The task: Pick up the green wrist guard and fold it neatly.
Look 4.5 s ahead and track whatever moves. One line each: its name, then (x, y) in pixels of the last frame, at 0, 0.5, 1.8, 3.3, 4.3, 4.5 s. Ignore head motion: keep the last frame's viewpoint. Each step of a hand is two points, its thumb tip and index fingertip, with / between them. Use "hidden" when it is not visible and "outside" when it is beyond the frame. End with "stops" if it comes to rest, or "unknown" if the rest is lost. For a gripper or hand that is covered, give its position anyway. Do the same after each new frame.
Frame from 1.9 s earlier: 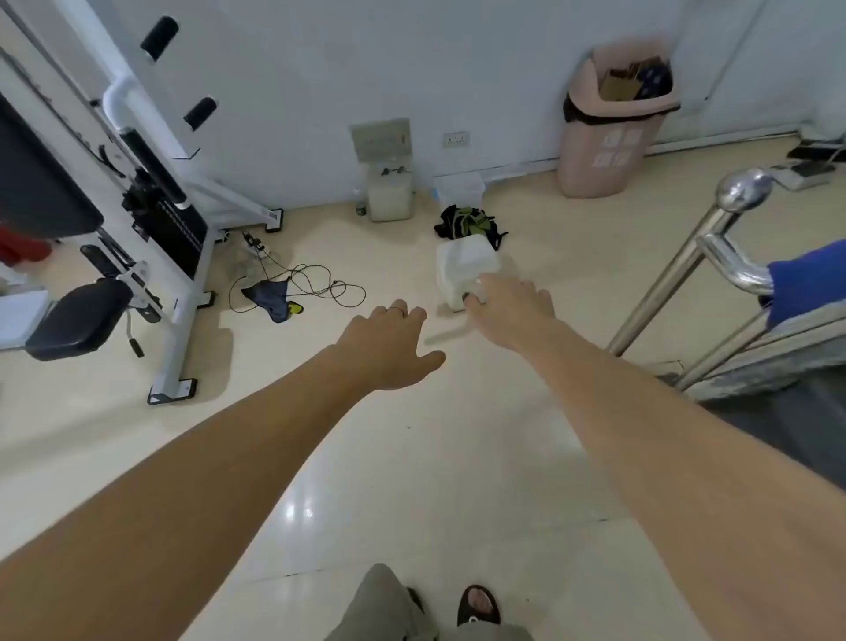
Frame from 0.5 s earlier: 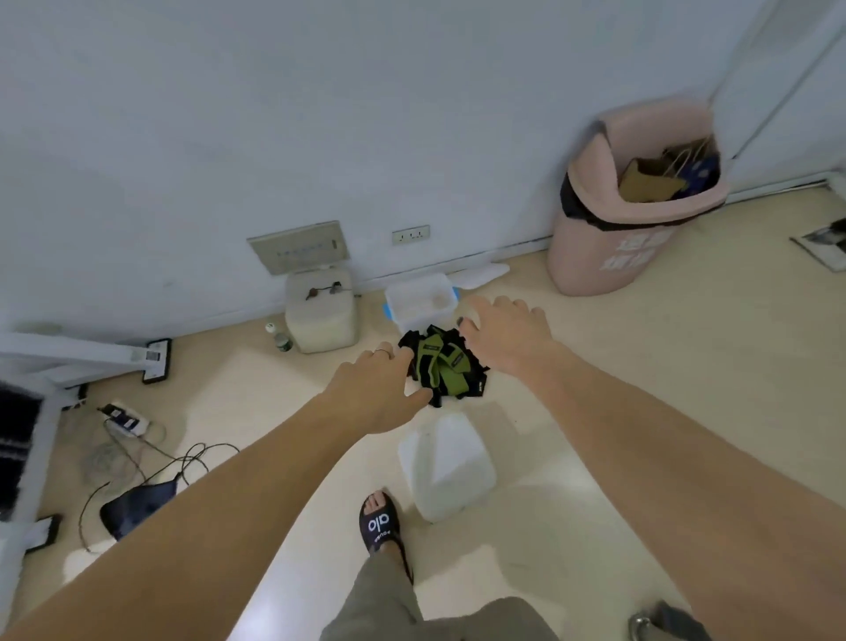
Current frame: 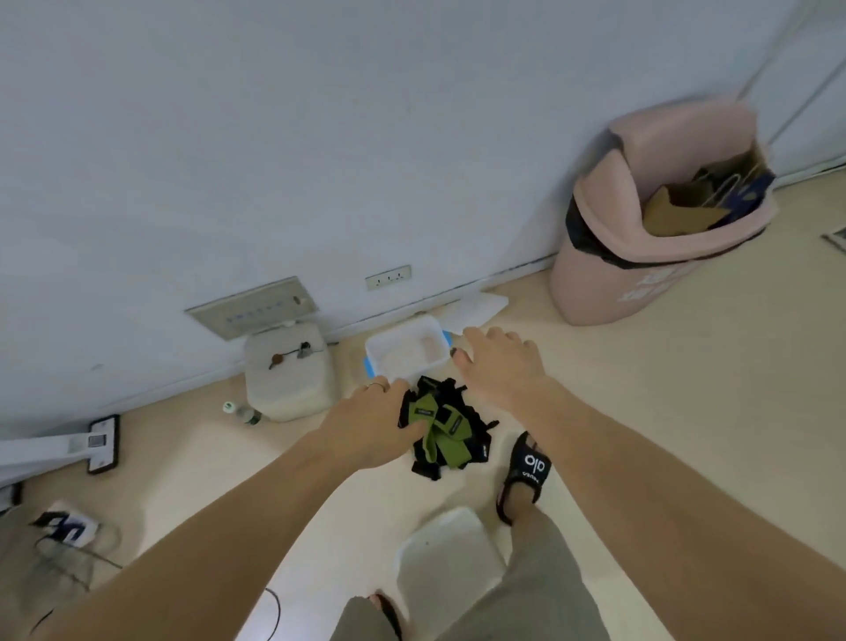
green wrist guard: (431, 420) (431, 420) (434, 406) (398, 379) (395, 356) (397, 341)
green wrist guard: (453, 437) (453, 437) (420, 431) (425, 411) (448, 334) (440, 329)
left hand: (427, 415)/(408, 385) (441, 364)/(427, 355) (423, 398)/(426, 378) (389, 363)/(388, 355) (393, 320)/(389, 326) (391, 315)/(389, 316)
right hand: (459, 345)/(468, 334) (444, 353)/(452, 353) (425, 376)/(426, 373) (427, 398)/(424, 395) (442, 305)/(438, 307) (433, 306)/(426, 306)

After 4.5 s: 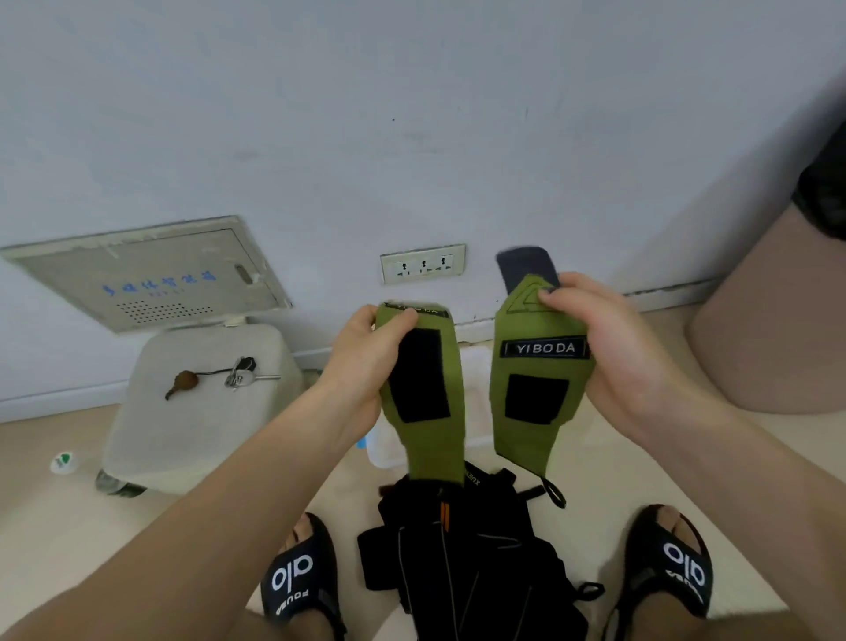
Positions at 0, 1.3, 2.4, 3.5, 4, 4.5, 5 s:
green wrist guard: (422, 386) (406, 289) (425, 281) (411, 280) (415, 275) (406, 282) (386, 307)
green wrist guard: (539, 370) (472, 389) (477, 402) (459, 403) (445, 392) stops
left hand: (416, 314)/(413, 319) (403, 277)/(414, 246) (415, 281)/(429, 249) (420, 296)/(409, 261) (417, 278)/(399, 265) (415, 281)/(415, 289) (430, 304)/(430, 304)
right hand: (541, 299)/(523, 297) (466, 311)/(458, 343) (469, 321)/(454, 352) (457, 357)/(465, 378) (457, 371)/(466, 380) (453, 374)/(463, 375) (454, 377)/(445, 365)

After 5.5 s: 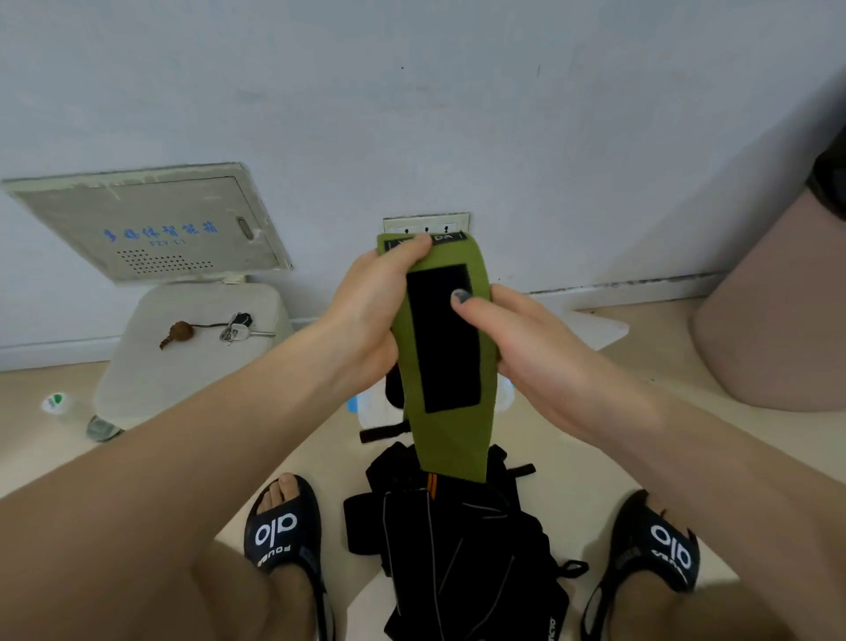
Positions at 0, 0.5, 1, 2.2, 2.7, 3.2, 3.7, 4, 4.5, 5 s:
green wrist guard: (463, 314) (557, 394) hidden (422, 376) (544, 435) (445, 423) (485, 414) (479, 411) (487, 401) (492, 396)
green wrist guard: (446, 350) (515, 333) (479, 349) (526, 334) (531, 325) (521, 312) (500, 319) (501, 320) (504, 314) (512, 318)
left hand: (429, 244)/(449, 258) (515, 311)/(513, 301) (471, 283)/(495, 293) (460, 265)/(457, 271) (462, 301)/(505, 283) (477, 259)/(515, 266) (456, 241)/(510, 262) (484, 255)/(496, 261) (484, 259)/(496, 249) (470, 236)/(466, 260)
right hand: (451, 296)/(436, 307) (542, 239)/(518, 259) (505, 270)/(491, 295) (530, 290)/(529, 255) (545, 282)/(536, 249) (535, 261)/(522, 262) (519, 265)/(508, 268) (516, 264)/(510, 268) (517, 259)/(515, 257) (520, 260)/(512, 255)

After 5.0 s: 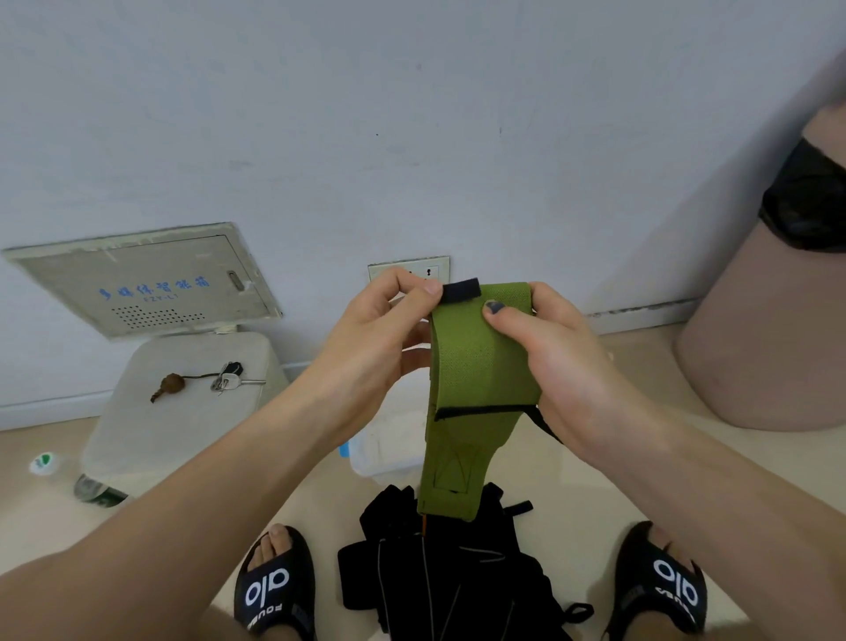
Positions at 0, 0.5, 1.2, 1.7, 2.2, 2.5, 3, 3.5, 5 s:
green wrist guard: (467, 436) (480, 385) (468, 373) (464, 354) (479, 336) (468, 329) (466, 317) (470, 310) (462, 299)
green wrist guard: (481, 359) (483, 444) (465, 446) (442, 419) (472, 400) (445, 387) (452, 372) (456, 365) (466, 363)
left hand: (436, 287)/(433, 309) (452, 313)/(457, 313) (452, 325)/(459, 308) (459, 313)/(457, 307) (463, 301)/(468, 281) (459, 294)/(461, 282) (454, 292)/(458, 272) (452, 275)/(464, 264) (442, 284)/(454, 257)
right hand: (485, 305)/(479, 301) (483, 315)/(485, 316) (466, 311)/(461, 312) (465, 306)/(461, 305) (475, 289)/(472, 291) (466, 280)/(462, 283) (460, 287)/(466, 275) (466, 281)/(471, 256) (466, 276)/(465, 264)

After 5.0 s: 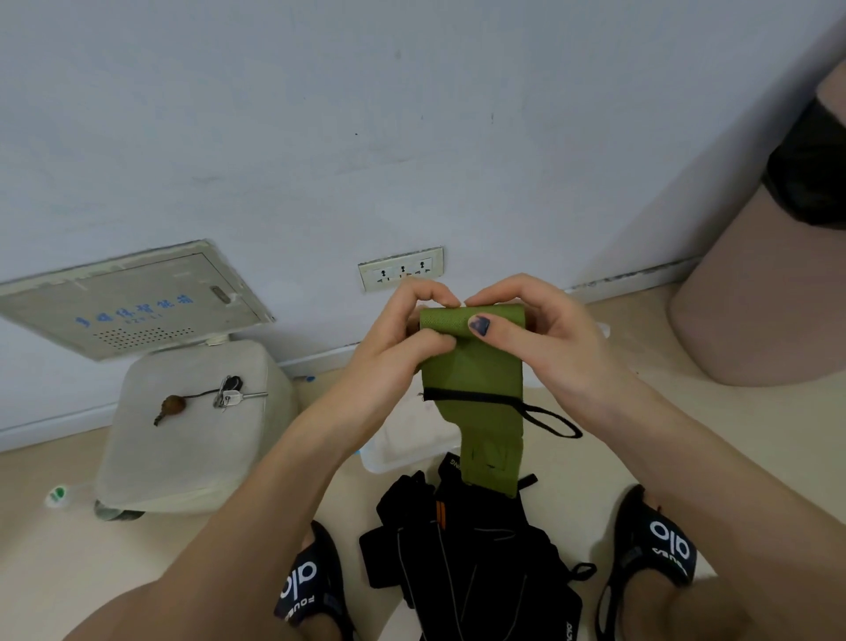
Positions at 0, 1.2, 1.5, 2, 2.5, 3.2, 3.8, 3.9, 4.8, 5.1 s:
green wrist guard: (472, 350) (468, 326) (467, 327) (468, 326) (452, 310) (467, 311) (483, 331) (482, 331) (468, 325) (466, 325)
green wrist guard: (481, 420) (457, 407) (478, 415) (471, 410) (459, 389) (477, 401) (482, 419) (481, 419) (480, 400) (461, 397)
left hand: (450, 335)/(462, 308) (453, 333)/(462, 304) (455, 335)/(466, 299) (454, 324)/(467, 308) (442, 312)/(450, 293) (454, 318)/(461, 298) (467, 336)/(480, 317) (465, 338)/(480, 319) (455, 345)/(465, 294) (452, 324)/(456, 296)
right hand: (473, 321)/(472, 311) (476, 325)/(472, 301) (479, 321)/(474, 311) (478, 335)/(470, 309) (508, 335)/(538, 322) (477, 340)/(523, 309) (470, 358)/(478, 327) (470, 357)/(481, 320) (485, 322)/(477, 303) (482, 330)/(474, 299)

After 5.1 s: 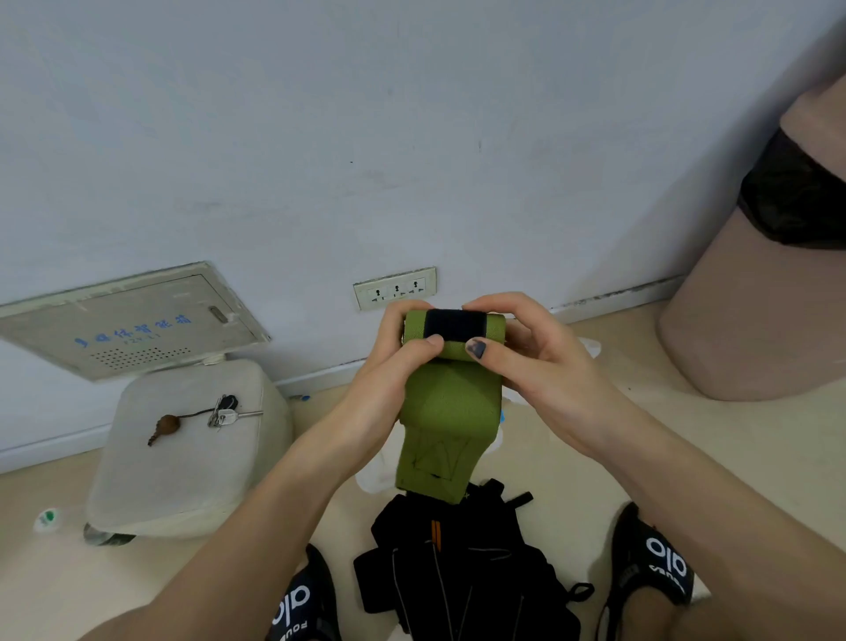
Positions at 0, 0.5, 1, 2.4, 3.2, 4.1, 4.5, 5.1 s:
green wrist guard: (455, 341) (450, 348) (454, 364) (458, 362) (458, 363) (454, 368) (453, 371) (456, 365)
green wrist guard: (451, 410) (457, 414) (446, 426) (462, 428) (462, 425) (450, 424) (454, 415) (456, 412)
left hand: (442, 339)/(445, 313) (429, 353)/(441, 310) (437, 357)/(442, 327) (437, 351)/(442, 315) (437, 339)/(442, 320) (444, 317)/(451, 324) (442, 339)/(448, 325) (453, 329)/(456, 328)
right hand: (470, 345)/(462, 316) (459, 340)/(451, 315) (454, 322)/(446, 319) (473, 317)/(457, 336) (465, 328)/(460, 321) (453, 365)/(462, 327) (448, 356)/(467, 303) (462, 373)/(462, 330)

